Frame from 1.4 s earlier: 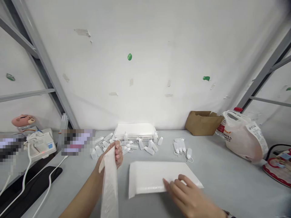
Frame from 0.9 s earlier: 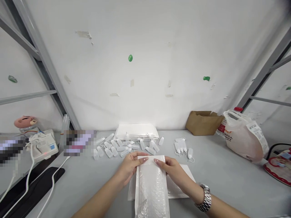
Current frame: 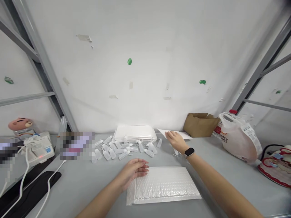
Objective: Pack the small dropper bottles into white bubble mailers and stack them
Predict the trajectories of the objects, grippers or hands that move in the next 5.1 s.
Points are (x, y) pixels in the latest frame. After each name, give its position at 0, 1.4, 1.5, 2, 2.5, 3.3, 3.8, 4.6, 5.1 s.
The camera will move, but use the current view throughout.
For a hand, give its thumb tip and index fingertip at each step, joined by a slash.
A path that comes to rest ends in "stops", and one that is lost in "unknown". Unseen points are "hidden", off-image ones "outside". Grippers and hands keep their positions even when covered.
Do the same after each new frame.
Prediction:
white bubble mailer: (164, 185) (163, 186) (163, 186) (165, 181) (151, 189) (154, 188) (153, 189) (150, 191) (146, 192)
small clear dropper bottle: hidden hidden hidden hidden (154, 144) (149, 152) (149, 151) (149, 153) (145, 159)
left hand: (146, 162)/(147, 163) (132, 148)/(133, 146) (132, 148)/(133, 146) (132, 148)/(135, 135) (145, 160)/(144, 156) (143, 153)/(147, 161) stops

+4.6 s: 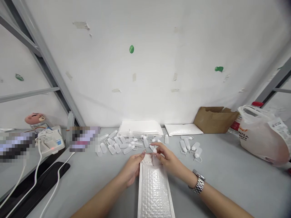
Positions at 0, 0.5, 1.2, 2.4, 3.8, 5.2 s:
white bubble mailer: (155, 190) (150, 191) (149, 189) (151, 186) (147, 190) (153, 189)
small clear dropper bottle: (154, 150) (150, 155) hidden hidden hidden hidden
small clear dropper bottle: (154, 148) (154, 148) (154, 148) (159, 139) (150, 157) hidden
small clear dropper bottle: hidden hidden (156, 138) (156, 138) (156, 138) (153, 155)
left hand: (148, 150)/(153, 156) (147, 149)/(151, 156) (146, 149)/(150, 152) (143, 147)/(146, 149) (146, 150)/(151, 156) (143, 150)/(150, 151)
right hand: (156, 152)/(151, 144) (152, 156)/(148, 152) (150, 158)/(154, 169) (161, 145)/(159, 136) (154, 163)/(147, 146) (155, 157)/(152, 142)

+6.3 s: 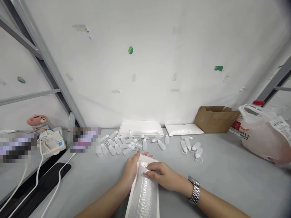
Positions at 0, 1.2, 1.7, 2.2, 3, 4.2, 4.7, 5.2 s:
white bubble mailer: (144, 191) (147, 188) (148, 190) (148, 191) (146, 195) (144, 193) (159, 184) (158, 184)
small clear dropper bottle: (161, 145) (158, 149) (153, 156) (151, 162) (148, 166) hidden hidden hidden
left hand: (143, 148)/(149, 152) (140, 146)/(147, 151) (144, 148)/(151, 151) (145, 150)/(151, 153) (145, 150)/(150, 152) (143, 147)/(149, 151) (150, 156)/(151, 150) (149, 155)/(151, 151)
right hand: (145, 172)/(151, 182) (158, 147)/(156, 148) (155, 154)/(149, 149) (152, 156)/(147, 153) (149, 159)/(151, 166) (149, 174)/(154, 181) (159, 147)/(164, 136) (157, 148)/(154, 148)

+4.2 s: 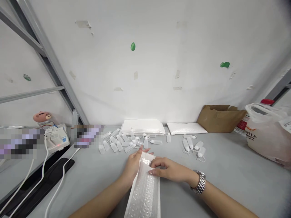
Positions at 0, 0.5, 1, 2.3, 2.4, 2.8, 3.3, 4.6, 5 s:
white bubble mailer: (145, 190) (160, 182) (159, 182) (157, 186) (157, 186) (155, 186) hidden (188, 125) (188, 125)
left hand: (144, 145)/(150, 149) (152, 154)/(153, 148) (151, 153)/(153, 149) (148, 150)/(149, 149) (148, 150)/(149, 149) (148, 150)/(148, 147) (140, 145)/(141, 144) (141, 146)/(143, 146) (142, 147)/(145, 147)
right hand: (150, 171)/(155, 179) (161, 145)/(166, 134) (159, 147)/(156, 146) (160, 145)/(159, 156) (160, 144)/(159, 156) (156, 151)/(158, 157) unknown

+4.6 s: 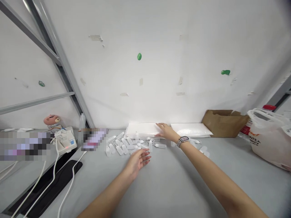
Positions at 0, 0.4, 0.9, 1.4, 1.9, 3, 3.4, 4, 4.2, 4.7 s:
white bubble mailer: (146, 129) (146, 127) (168, 114) (162, 186) (164, 180) (164, 184) (165, 185) (161, 187) (162, 186) (173, 191)
small clear dropper bottle: hidden hidden hidden hidden hidden (194, 146) (194, 146) (195, 146) (195, 144) (162, 158)
left hand: (147, 150)/(148, 150) (148, 151)/(150, 151) (134, 142)/(135, 142) (158, 172)/(159, 161) (161, 162)/(158, 160) (151, 149)/(149, 148) (151, 150)/(150, 153) (150, 150)/(151, 154) (151, 150)/(152, 154) (155, 153)/(158, 159)
right hand: (156, 135)/(156, 125) (159, 127)/(158, 127) (181, 124)/(180, 124) (178, 165)/(180, 163) (175, 138)/(176, 145) (166, 146)/(170, 154) (198, 141)/(200, 142) (193, 141)/(193, 141) (189, 135)/(190, 138) (164, 159)/(161, 156)

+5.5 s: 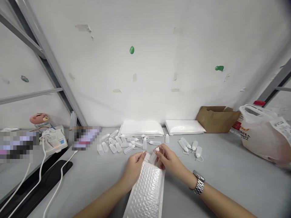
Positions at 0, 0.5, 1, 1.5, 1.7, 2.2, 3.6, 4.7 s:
small clear dropper bottle: (183, 145) (183, 145) (183, 145) (178, 143) (176, 143) (158, 150) (154, 160) hidden
left hand: (148, 152)/(149, 161) (147, 149)/(147, 158) (145, 149)/(146, 157) (143, 147)/(144, 155) (143, 147)/(144, 155) (146, 149)/(146, 158) (149, 151)/(150, 161) (143, 148)/(146, 155)
right hand: (155, 150)/(157, 154) (151, 157)/(151, 152) (156, 151)/(156, 157) (182, 146)/(182, 147) (179, 144)/(180, 145) (160, 151)/(159, 148) (155, 150)/(157, 153) (169, 142)/(170, 143)

